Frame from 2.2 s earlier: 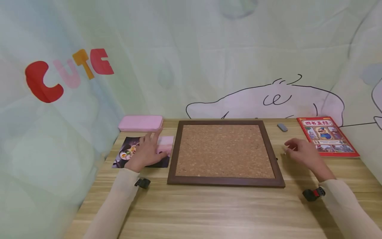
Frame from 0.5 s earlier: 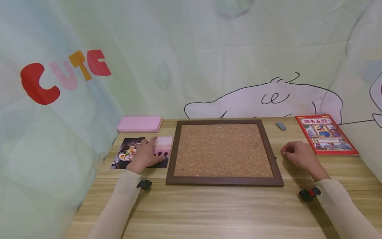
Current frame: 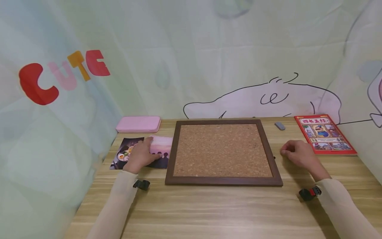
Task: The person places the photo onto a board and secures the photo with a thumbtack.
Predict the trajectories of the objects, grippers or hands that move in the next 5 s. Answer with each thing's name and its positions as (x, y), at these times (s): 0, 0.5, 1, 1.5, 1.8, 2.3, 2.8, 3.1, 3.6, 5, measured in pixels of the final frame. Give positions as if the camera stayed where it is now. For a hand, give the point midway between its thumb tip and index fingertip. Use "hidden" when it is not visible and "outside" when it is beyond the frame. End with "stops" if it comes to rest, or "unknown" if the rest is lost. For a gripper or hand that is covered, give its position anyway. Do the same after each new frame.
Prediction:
pink sunset silhouette photo: (159, 151) (155, 149) (155, 139) (168, 132) (177, 130) (190, 129) (203, 132) (209, 134) (221, 137) (241, 143)
small thumbtack: (281, 153) (281, 148) (283, 145) (279, 143) (277, 142) (272, 139) (267, 136) (264, 136) (263, 136) (255, 131)
left hand: (149, 145) (142, 141) (141, 132) (152, 127) (161, 125) (173, 124) (186, 127) (192, 128) (203, 131) (224, 138)
right hand: (273, 151) (274, 147) (273, 144) (271, 142) (269, 141) (264, 138) (259, 135) (256, 136) (256, 136) (248, 130)

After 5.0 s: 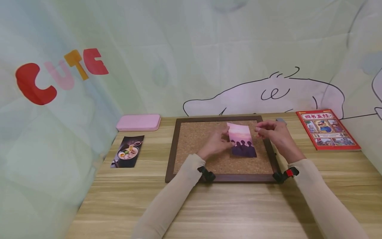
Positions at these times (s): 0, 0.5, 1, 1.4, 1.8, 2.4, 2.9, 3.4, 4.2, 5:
small thumbtack: (255, 128) (253, 127) (251, 128) (249, 128) (246, 130) (242, 131) stops
right hand: (248, 127) (247, 127) (245, 126) (242, 127) (238, 128) stops

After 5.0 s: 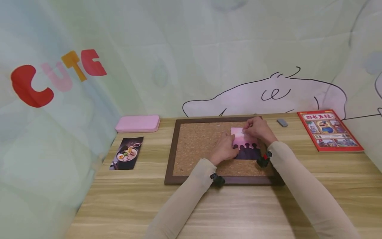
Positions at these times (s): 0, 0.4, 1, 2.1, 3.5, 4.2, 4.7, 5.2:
dark noodle bowl photo: (127, 153) (127, 153) (127, 153) (127, 153) (127, 153) (128, 153) (127, 152) (131, 147)
small thumbtack: (277, 156) (277, 156) (277, 156) (277, 156) (277, 155) (279, 152) (277, 143) (273, 136)
left hand: (229, 142) (229, 142) (223, 137) (175, 130) (120, 145) (118, 149) (113, 147) (115, 140)
right hand: (236, 131) (236, 132) (238, 128) (266, 143) (268, 154) (271, 148) (268, 143) (265, 135)

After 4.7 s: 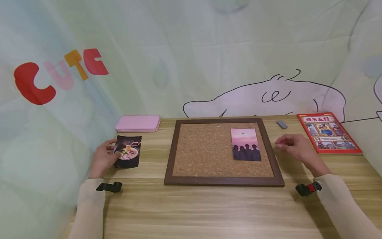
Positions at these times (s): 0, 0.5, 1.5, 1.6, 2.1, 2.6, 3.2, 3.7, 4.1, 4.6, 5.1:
dark noodle bowl photo: (127, 151) (131, 146) (169, 138) (173, 138) (185, 141) (191, 142) (193, 143) stops
small thumbtack: (276, 145) (273, 137) (245, 128) (242, 127) (232, 128) (223, 127) (217, 127) (209, 129) (202, 130) (196, 131) (195, 133)
left hand: (113, 146) (116, 139) (157, 134) (160, 134) (173, 137) (179, 138) (180, 142) stops
right hand: (268, 144) (265, 137) (238, 128) (235, 127) (225, 128) (217, 127) (210, 127) (202, 128) (195, 128) (190, 131) (188, 134)

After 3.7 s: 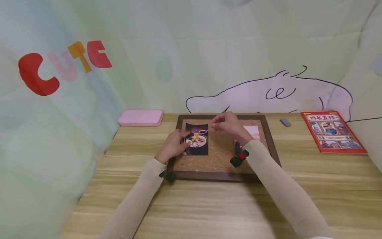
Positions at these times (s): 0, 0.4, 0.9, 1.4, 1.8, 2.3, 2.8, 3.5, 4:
small thumbtack: (211, 125) (204, 126) (198, 127) stops
right hand: (204, 124) (197, 124) (191, 127) stops

